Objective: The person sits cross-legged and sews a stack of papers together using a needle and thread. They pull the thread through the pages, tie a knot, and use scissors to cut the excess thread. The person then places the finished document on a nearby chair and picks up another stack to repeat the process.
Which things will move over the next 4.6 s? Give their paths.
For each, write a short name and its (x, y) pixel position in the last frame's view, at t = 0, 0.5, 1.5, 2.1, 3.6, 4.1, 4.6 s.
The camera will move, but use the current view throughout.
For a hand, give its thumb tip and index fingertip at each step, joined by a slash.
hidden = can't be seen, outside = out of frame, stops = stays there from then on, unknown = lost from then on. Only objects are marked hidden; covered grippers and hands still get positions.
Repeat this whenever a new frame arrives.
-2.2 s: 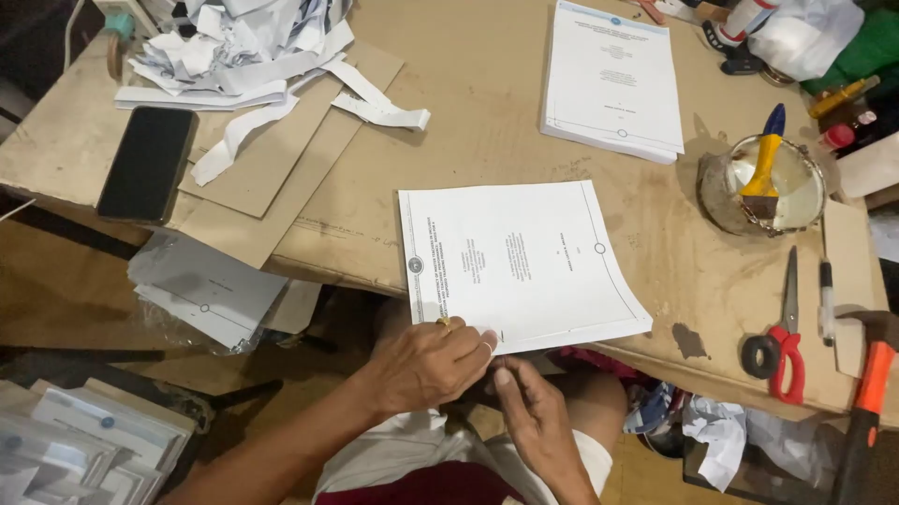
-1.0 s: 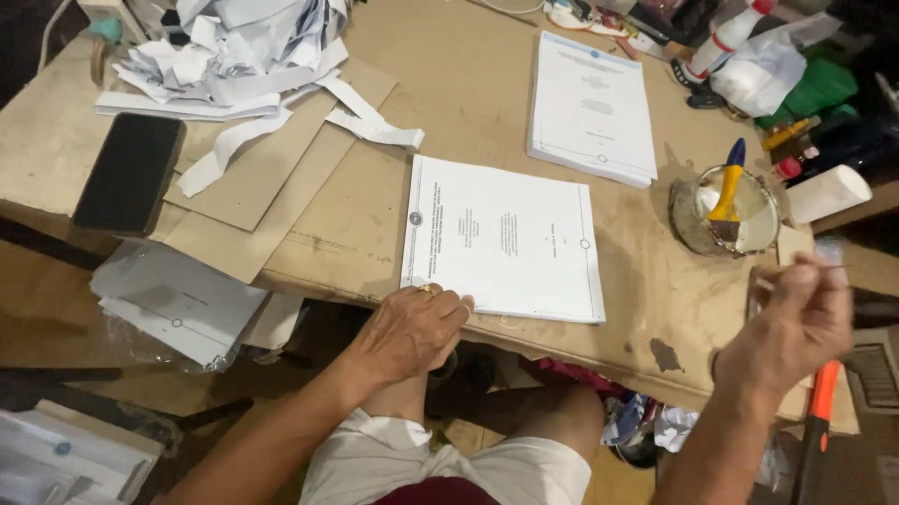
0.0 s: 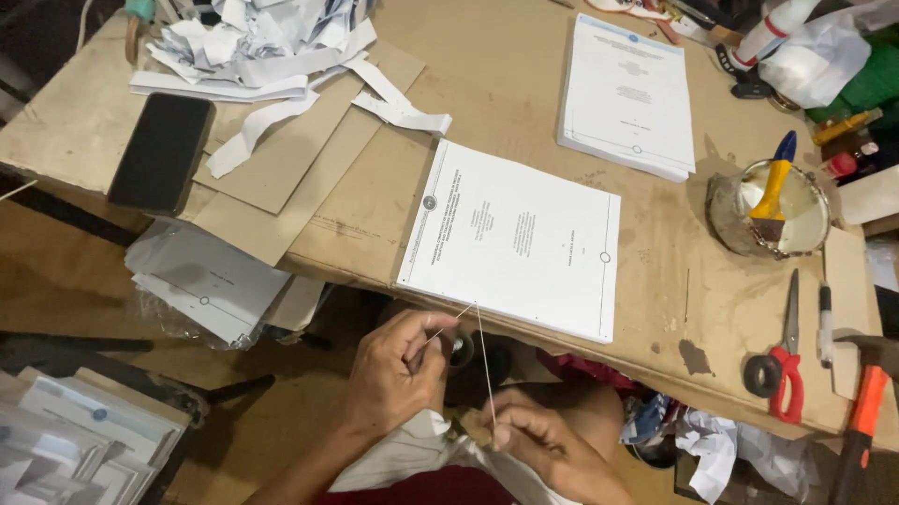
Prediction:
white binding thread: (478, 311) (473, 315) (482, 319) (474, 321) (465, 343) (484, 287) (550, 288)
left hand: (434, 348)/(452, 325) (459, 325)/(430, 364) (442, 354)/(441, 346) (421, 333)/(384, 376) (459, 345)/(453, 344) (464, 306)/(453, 321) (459, 305)/(431, 320)
right hand: (501, 432)/(499, 442) (519, 246)/(518, 265) (565, 355)/(576, 367) (520, 276)/(507, 258) (477, 313)/(474, 337) (490, 290)/(495, 312) (515, 282)/(517, 296)

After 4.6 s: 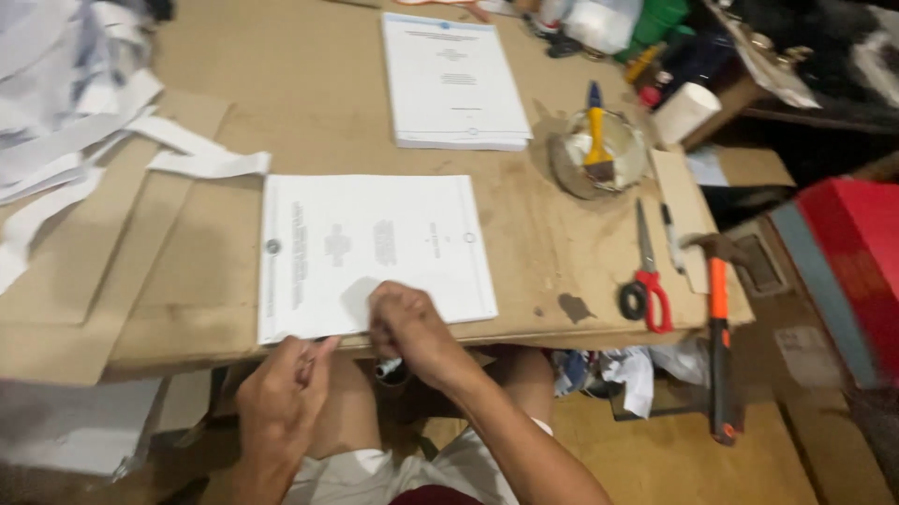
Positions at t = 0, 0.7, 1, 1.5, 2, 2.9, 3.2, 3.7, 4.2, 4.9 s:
printed paper stack with stitched edge: (375, 254) (378, 254) (378, 255) (386, 290) (377, 333) (431, 236) (431, 242) (435, 239) (437, 366) (389, 248)
white binding thread: (337, 338) (363, 309) stops
left hand: (332, 348)/(307, 375) (293, 348)/(273, 333) (294, 350)/(267, 321) (241, 398)/(235, 347) (238, 410)/(268, 378) (321, 248)/(300, 225) (320, 264)/(300, 235) (270, 283)/(276, 271) (284, 335)/(292, 332) (300, 211)/(296, 182)
right hand: (376, 309)/(380, 322) (487, 323)/(491, 322) (462, 342)/(484, 292) (495, 356)/(512, 319) (492, 370)/(493, 349) (509, 251)/(509, 234) (516, 268)/(517, 258) (524, 278)/(513, 270) (543, 294)/(542, 298) (527, 246)/(521, 242)

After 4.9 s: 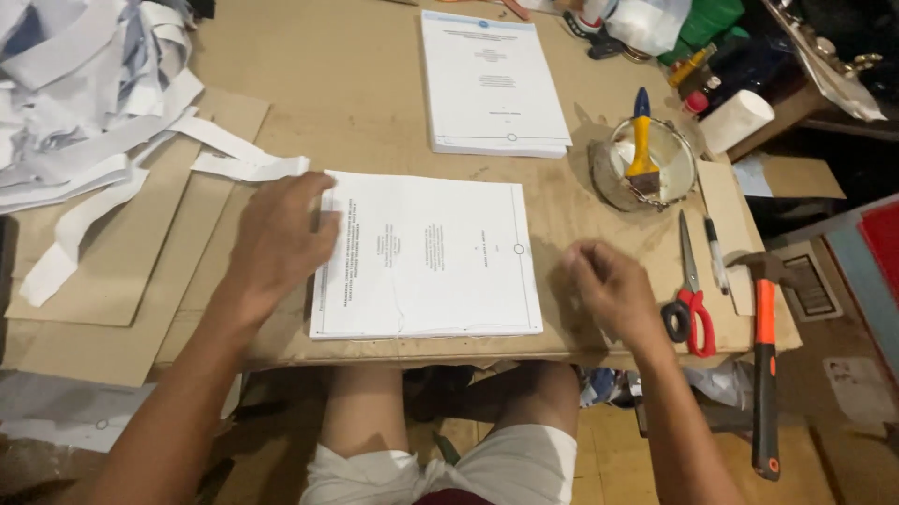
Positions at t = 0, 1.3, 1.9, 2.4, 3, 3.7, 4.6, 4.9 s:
claw hammer with orange and black handle: (764, 346) (767, 334) (636, 404) (643, 410) (544, 396) (480, 388) (518, 352) (757, 352)
left hand: (339, 216)/(336, 186) (484, 219)/(470, 183) (412, 267)/(392, 212) (414, 271)/(390, 211) (416, 270)/(390, 211) (403, 261)/(385, 215) (360, 233)/(368, 216) (356, 354)/(341, 273)
right hand: (567, 259)/(560, 254) (760, 344)/(774, 333) (637, 412)/(623, 369) (630, 412)/(625, 367) (542, 408)/(530, 354) (472, 401)/(462, 349) (507, 369)/(505, 326) (742, 350)/(749, 348)

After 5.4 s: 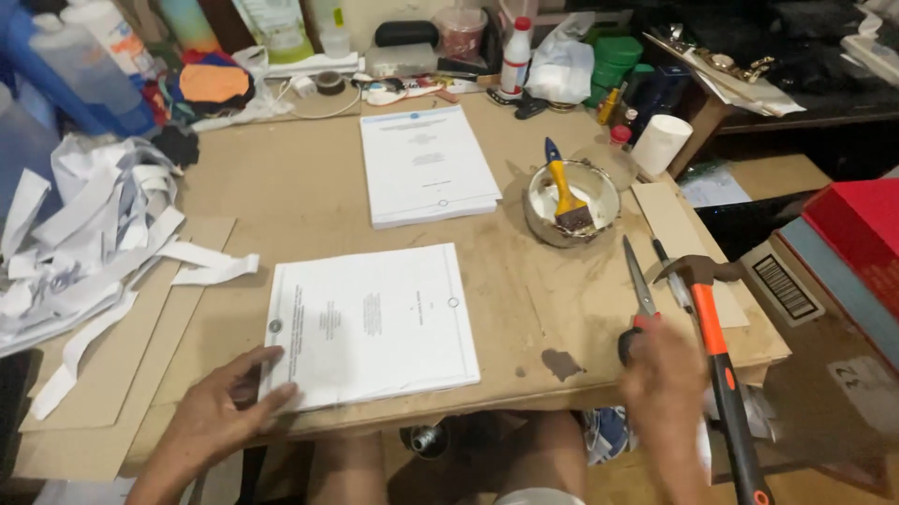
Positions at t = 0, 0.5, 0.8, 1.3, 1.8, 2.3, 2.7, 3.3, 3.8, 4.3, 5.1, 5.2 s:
printed paper stack with stitched edge: (369, 325) (379, 316) (381, 315) (381, 376) (384, 400) (389, 302) (420, 307) (419, 314) (401, 396) (378, 326) stops
white binding thread: (335, 386) (335, 386) (335, 386) (335, 386) (335, 386) (335, 386) (335, 386) (335, 386) (335, 386) (335, 386) (328, 440) (319, 432)
left hand: (293, 390)/(281, 347) (310, 328)/(300, 313) (307, 329)/(293, 306) (287, 420)/(276, 371) (239, 474)/(275, 429) (197, 358)/(205, 348) (253, 374)/(255, 359) (235, 389)/(269, 364) (248, 408)/(262, 391) (258, 333)/(254, 315) (309, 473)/(337, 465) (279, 470)/(314, 451)
right hand: (639, 360)/(631, 333) (477, 347)/(480, 314) (479, 351)/(483, 313) (509, 456)/(495, 393) (484, 416)/(464, 381) (484, 303)/(486, 290) (511, 326)/(509, 318) (507, 341)/(497, 357) (500, 327)/(491, 316) (459, 286)/(462, 262) (315, 384)/(324, 399) (318, 372)/(319, 386)

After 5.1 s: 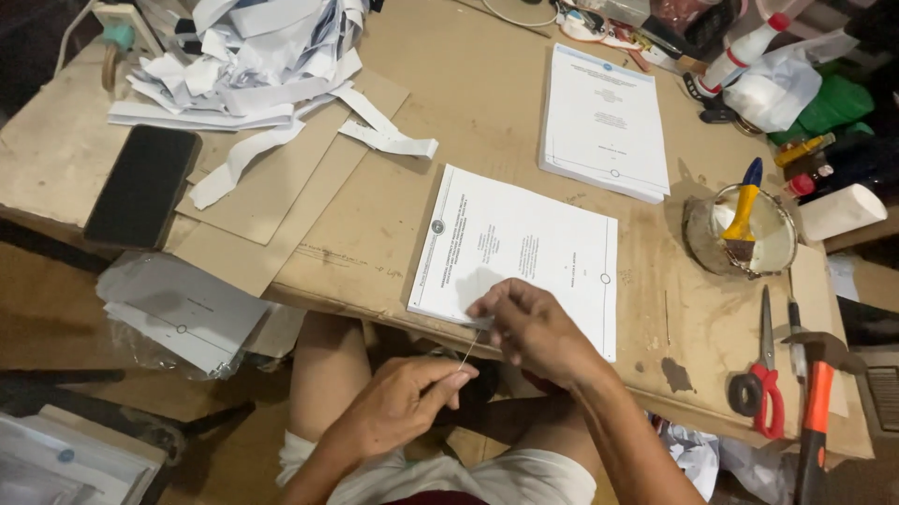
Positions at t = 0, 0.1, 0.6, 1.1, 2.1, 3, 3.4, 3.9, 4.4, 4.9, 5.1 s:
white binding thread: (468, 352) (469, 345) (465, 338) (497, 304) hidden (552, 342) (531, 359) (512, 330) (527, 280) (503, 314) (500, 364)
left hand: (464, 378)/(477, 379) (462, 367)/(481, 361) (448, 342)/(459, 328) (465, 348)/(430, 387) (474, 350)/(454, 366) (478, 315)/(491, 304) (456, 307)/(417, 317) (451, 270)/(446, 289) (433, 269)/(439, 287) (435, 261)/(438, 285) (454, 275)/(431, 291)
right hand: (487, 298)/(487, 315) (496, 289)/(497, 303) (515, 334)/(527, 341) (478, 273)/(500, 298) (472, 348)/(479, 366) (505, 325)/(501, 289) (530, 393)/(518, 405) (506, 331)/(498, 361) (505, 330)/(523, 368) (500, 334)/(508, 369) (517, 345)/(500, 369)

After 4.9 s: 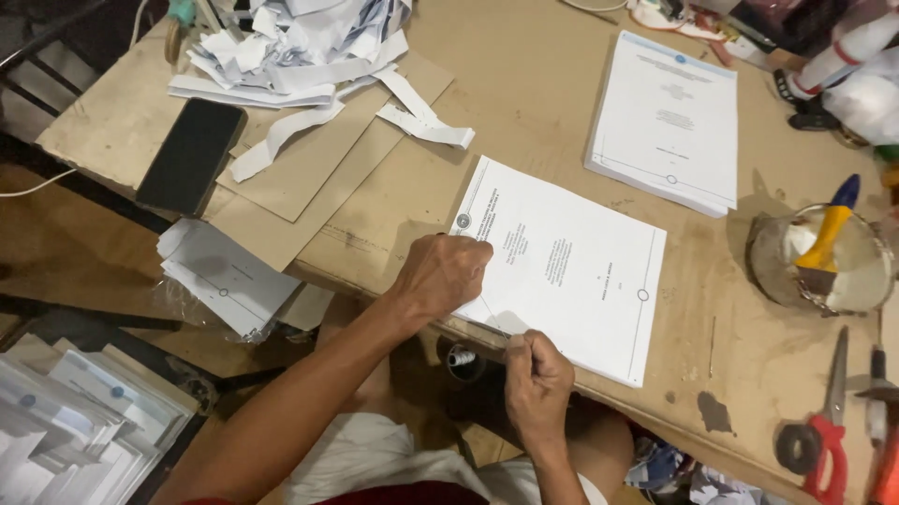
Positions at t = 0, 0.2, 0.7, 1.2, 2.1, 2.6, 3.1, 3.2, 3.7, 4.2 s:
white binding thread: (494, 323) (493, 329) (512, 351) (509, 367) (487, 341) (494, 324) (499, 322) (502, 330) (498, 367) (487, 354)
left hand: (464, 253)/(463, 278) (478, 270)/(453, 283) (501, 338)/(502, 338) (507, 363)/(507, 363) (498, 279)/(460, 291) (461, 253)/(461, 274) (466, 249)/(460, 271) (469, 255)/(453, 275) (488, 388)/(492, 382) (479, 386)/(485, 388)
right hand: (519, 338)/(523, 376) (534, 353)/(512, 375) (523, 370)/(522, 355) (539, 355)/(527, 319) (530, 396)/(505, 404) (528, 341)/(527, 378) (525, 348)/(529, 384) (530, 366)/(521, 393) (488, 445)/(483, 442) (695, 444)/(674, 435)

